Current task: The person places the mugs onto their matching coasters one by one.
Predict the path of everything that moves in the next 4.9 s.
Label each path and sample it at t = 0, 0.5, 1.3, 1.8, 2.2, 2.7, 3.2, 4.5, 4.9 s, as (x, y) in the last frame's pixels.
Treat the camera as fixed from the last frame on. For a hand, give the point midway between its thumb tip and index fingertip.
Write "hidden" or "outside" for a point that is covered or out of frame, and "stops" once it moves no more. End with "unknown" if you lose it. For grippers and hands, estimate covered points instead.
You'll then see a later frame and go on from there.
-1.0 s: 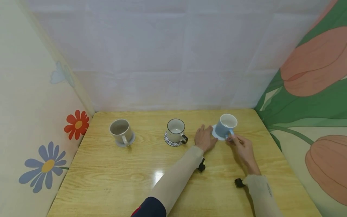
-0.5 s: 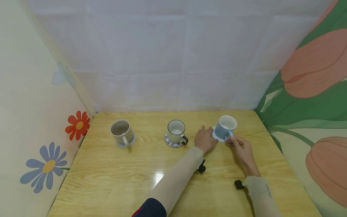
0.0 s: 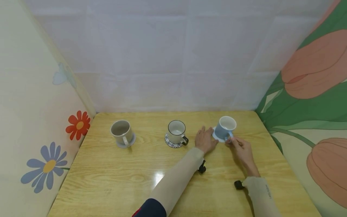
left hand: (220, 136) (220, 136) (220, 136) (220, 136) (220, 137) (218, 139) (219, 142) (215, 135) (207, 133)

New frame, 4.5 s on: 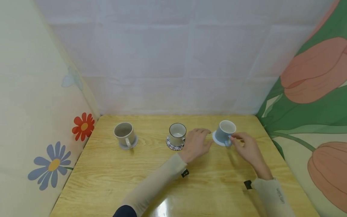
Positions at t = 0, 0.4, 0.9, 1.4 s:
left hand: (215, 137) (207, 136) (192, 133) (175, 129)
right hand: (235, 138) (234, 138) (231, 138) (228, 137)

